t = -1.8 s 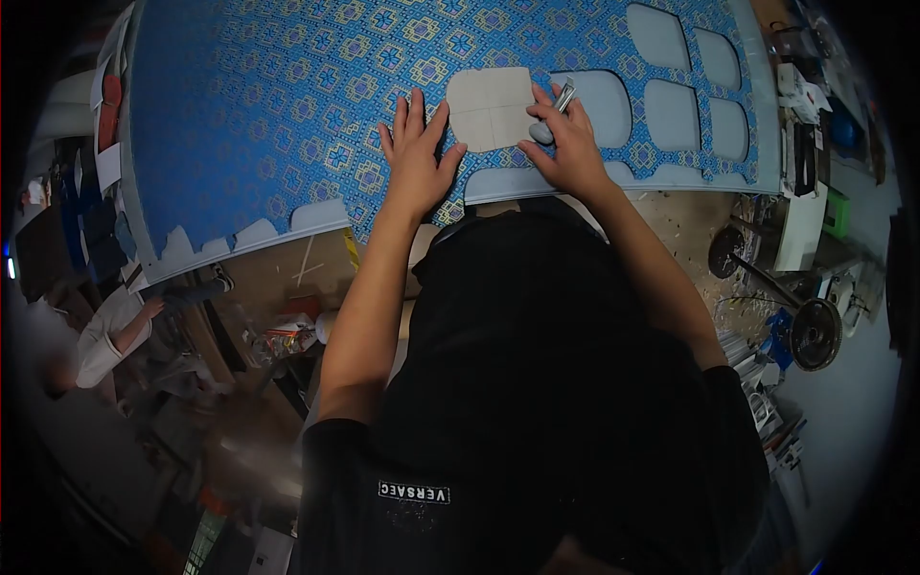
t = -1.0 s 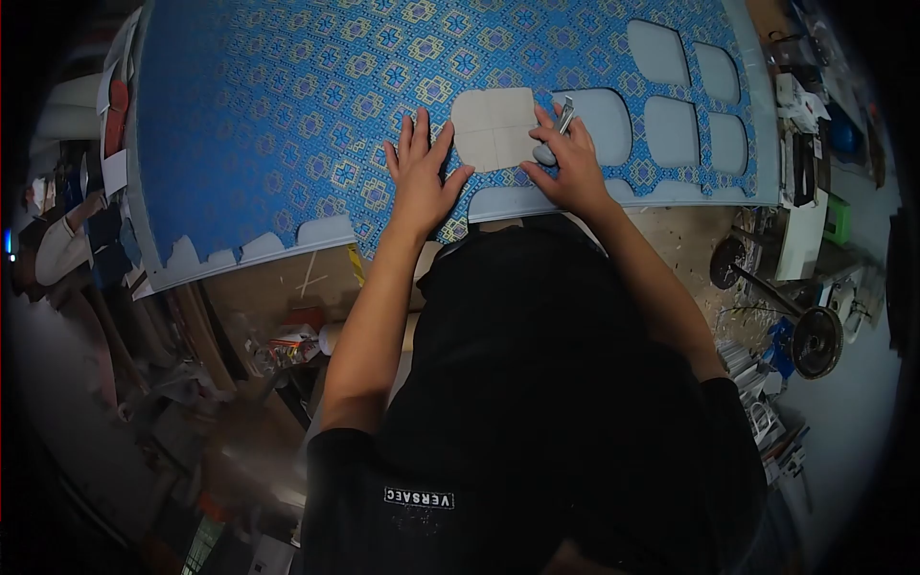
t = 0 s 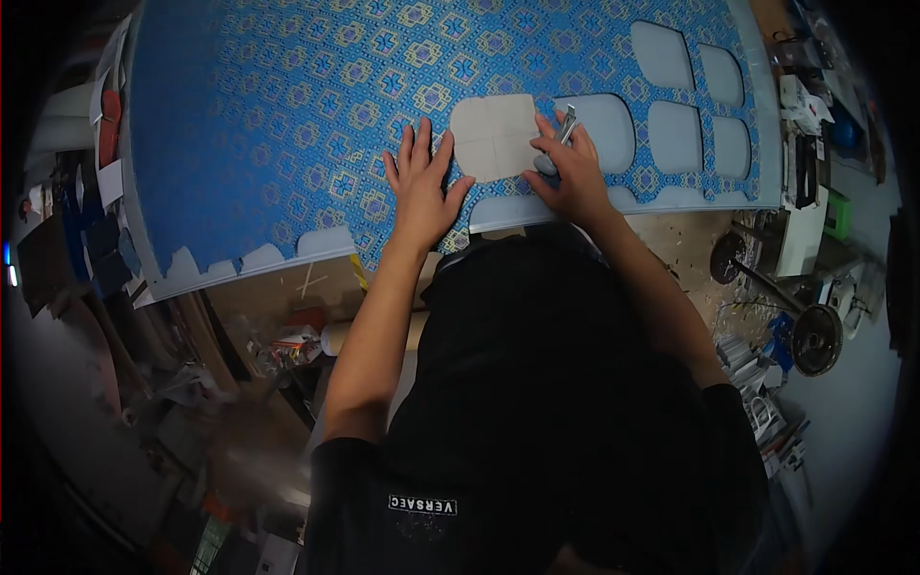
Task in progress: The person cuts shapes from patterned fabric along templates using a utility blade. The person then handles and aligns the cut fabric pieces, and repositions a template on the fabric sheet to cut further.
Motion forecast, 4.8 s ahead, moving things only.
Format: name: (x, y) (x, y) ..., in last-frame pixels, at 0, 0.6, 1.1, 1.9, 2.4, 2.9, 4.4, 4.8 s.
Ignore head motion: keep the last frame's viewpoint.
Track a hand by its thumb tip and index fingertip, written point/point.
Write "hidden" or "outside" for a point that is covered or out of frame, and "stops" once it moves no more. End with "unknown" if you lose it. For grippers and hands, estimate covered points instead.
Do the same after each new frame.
grey-handled utility blade: (558, 139) (560, 139) (561, 141) (561, 140) (558, 141) (558, 140) (572, 182) (568, 182)
right hand: (530, 178)/(536, 148) (529, 177)/(536, 147) (531, 176)/(536, 142) (530, 176)/(538, 143) (529, 176)/(538, 146) (528, 175)/(537, 146) (564, 187)/(574, 179) (560, 185)/(570, 179)

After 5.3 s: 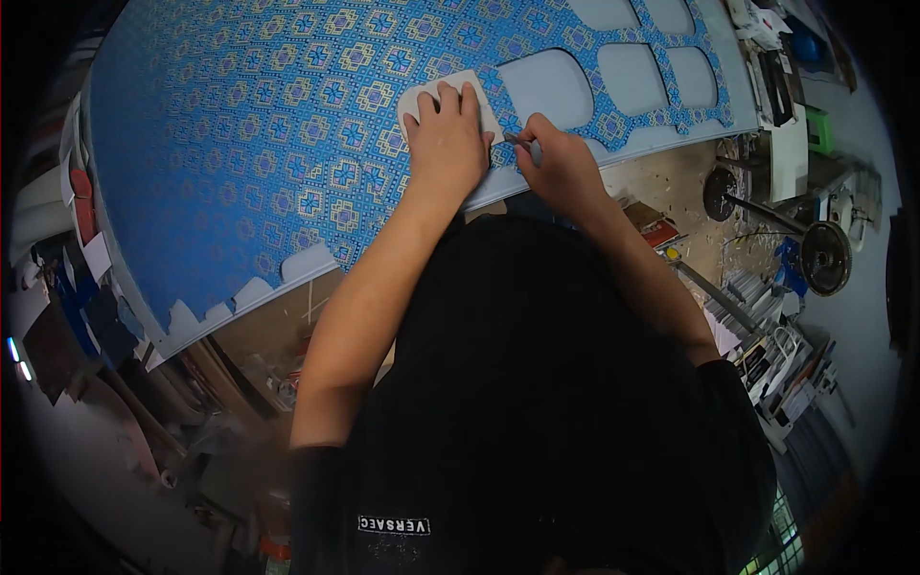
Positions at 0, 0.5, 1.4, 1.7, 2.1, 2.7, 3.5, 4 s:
grey-handled utility blade: (526, 145) (510, 113) (495, 75) (496, 55) (457, 59) (408, 71) (383, 86) (385, 119)
left hand: (488, 135)/(465, 86) (482, 131)/(465, 86) (473, 122)/(465, 85) stops
right hand: (515, 149)/(526, 141) (500, 115)/(511, 106) (486, 77)/(497, 68) (493, 61)/(491, 49) (458, 68)/(450, 56) (416, 81)/(403, 70) (393, 92)/(378, 90) (364, 102)/(350, 102)

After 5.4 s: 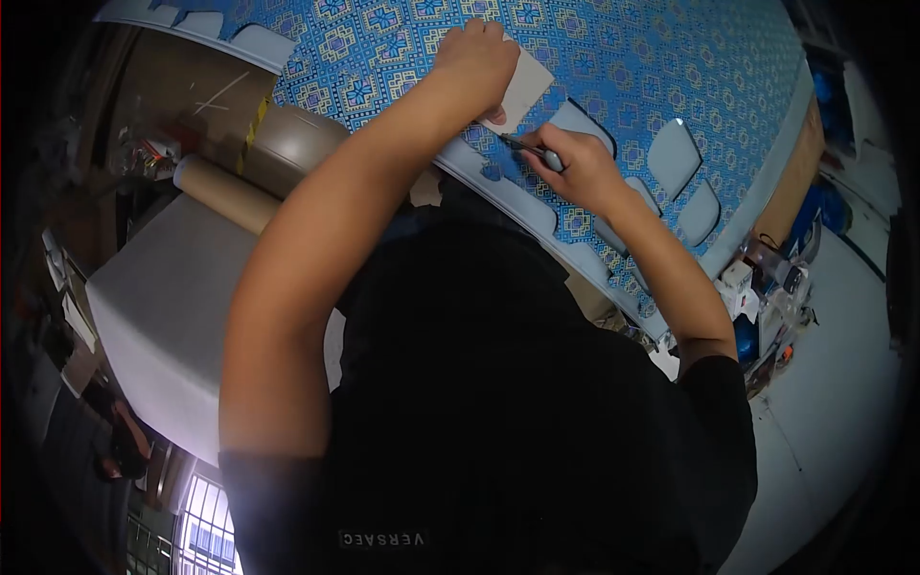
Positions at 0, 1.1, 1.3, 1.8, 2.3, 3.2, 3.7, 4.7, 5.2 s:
beige cardboard template: (509, 83) (509, 84) (509, 84) (508, 82) (501, 77) (500, 83) (508, 91) (499, 79) (548, 76)
grey-handled utility blade: (532, 151) (528, 153) (526, 155) (518, 148) (490, 132) (453, 109) (443, 96) (473, 125) (541, 77)
left hand: (492, 110)/(503, 53) (494, 110)/(504, 55) (495, 113)/(502, 53) (495, 113)/(501, 55) (467, 74)/(496, 64) (453, 82)/(486, 64) (455, 81)/(492, 67) (452, 63)/(474, 55) (452, 57)/(486, 39)
right hand: (524, 157)/(529, 145) (527, 160)/(529, 146) (527, 162)/(532, 150) (517, 158)/(525, 145) (495, 142)/(497, 127) (441, 112)/(459, 108) (432, 91)/(448, 98) (456, 121)/(472, 111) (497, 95)/(545, 60)

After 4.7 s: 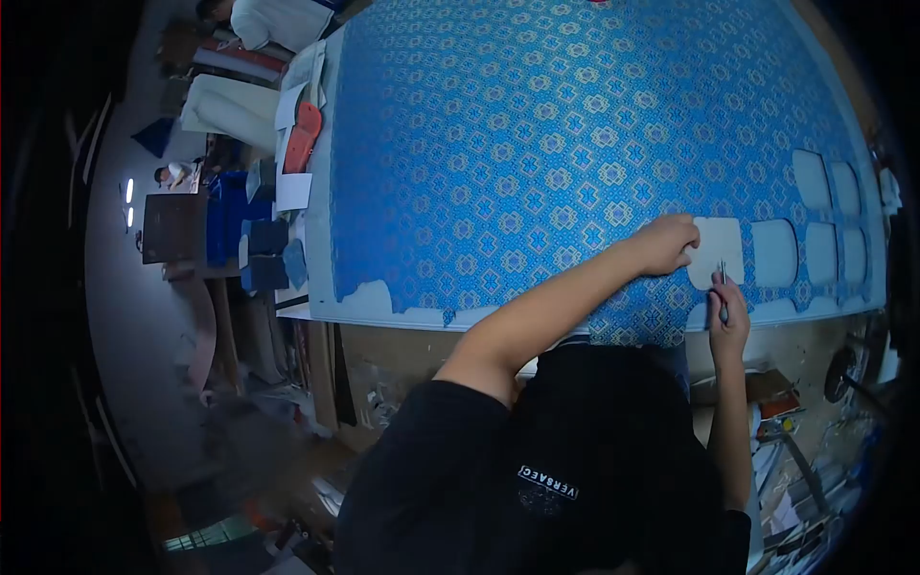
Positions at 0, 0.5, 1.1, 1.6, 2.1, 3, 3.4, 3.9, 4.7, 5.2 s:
beige cardboard template: (714, 252) (727, 222) (795, 180) (796, 181) (794, 178) (793, 177) (797, 176) (793, 175) (793, 175) (803, 180)
grey-handled utility blade: (722, 292) (787, 236) (830, 200) (825, 202) (815, 200) (805, 196) (805, 195) (805, 195) (800, 224) (579, 500)
rounded blue patterned fabric piece: hidden hidden (724, 253) (721, 253) (719, 257) (613, 285) (606, 283) (605, 283) (534, 379) (472, 408)
left hand: (686, 263)/(691, 246) (684, 260)/(691, 233) (706, 248)/(704, 217) (703, 247)/(689, 222) (701, 256)/(694, 246) (604, 270)/(597, 249) (602, 303)/(568, 295) (603, 302)/(578, 299) (524, 394)/(522, 394) (454, 436)/(451, 428)
right hand: (711, 296)/(716, 285) (718, 261)/(724, 215) (783, 199)/(796, 176) (784, 199)/(797, 175) (782, 196)/(794, 172) (783, 195)/(793, 173) (783, 195)/(792, 174) (785, 195)/(791, 176) (787, 191)/(787, 173) (501, 408)/(493, 395)

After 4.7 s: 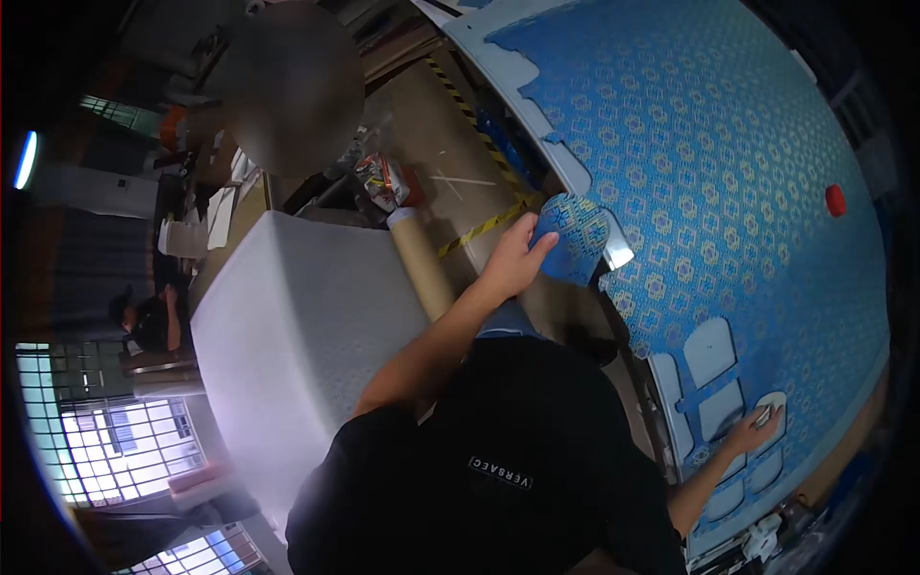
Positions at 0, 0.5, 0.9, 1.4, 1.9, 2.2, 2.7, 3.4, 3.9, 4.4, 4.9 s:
grey-handled utility blade: (763, 417) (638, 322) hidden hidden hidden hidden hidden hidden hidden hidden hidden
rounded blue patterned fabric piece: (572, 239) (500, 197) (467, 94) (524, 12) (604, 40) (609, 51) (605, 46) (607, 48) (604, 43) (600, 33) (670, 42)
rounded blue patterned fabric piece: hidden hidden hidden outside outside outside outside outside outside outside (638, 21)
left hand: (553, 236)/(547, 236) (466, 193)/(466, 188) (436, 112)/(434, 114) (436, 8)/(435, 10) outside outside outside outside outside outside (616, 6)/(619, 6)
right hand: (765, 404)/(774, 400) (511, 225)/(514, 213) (482, 112)/(488, 106) (528, 19)/(529, 17) (599, 47)/(604, 47) (603, 56)/(606, 60) (601, 52)/(606, 53) (601, 54)/(608, 55) (600, 50)/(606, 51) (606, 41)/(608, 44) (672, 48)/(675, 51)

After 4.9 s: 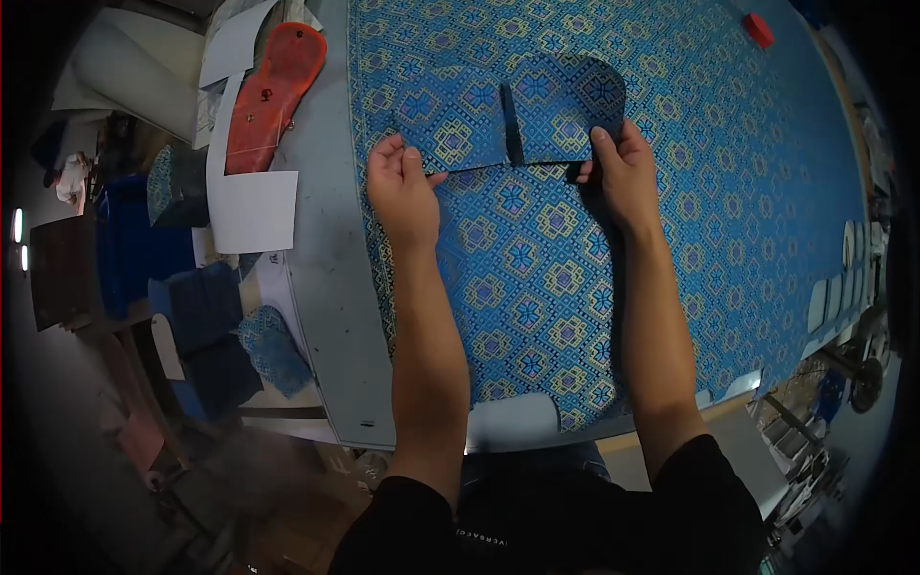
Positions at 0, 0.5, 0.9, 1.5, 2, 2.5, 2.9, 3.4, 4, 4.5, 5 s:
rounded blue patterned fabric piece: (450, 119) (445, 112) (450, 115) (448, 115) (448, 116) (455, 116) (479, 119) (486, 118) stops
left hand: (410, 148)/(403, 136) (403, 143)/(395, 136) (406, 143)/(398, 135) (406, 144)/(396, 136) (406, 145)/(394, 138) (412, 145)/(403, 139) (440, 144)/(429, 137) (452, 146)/(440, 138) stops
right hand: (595, 126)/(590, 118) (587, 124)/(588, 130) (586, 127)/(586, 131) (589, 127)/(583, 125) (589, 127)/(583, 124) (588, 127)/(583, 129) (581, 129)/(579, 134) stops

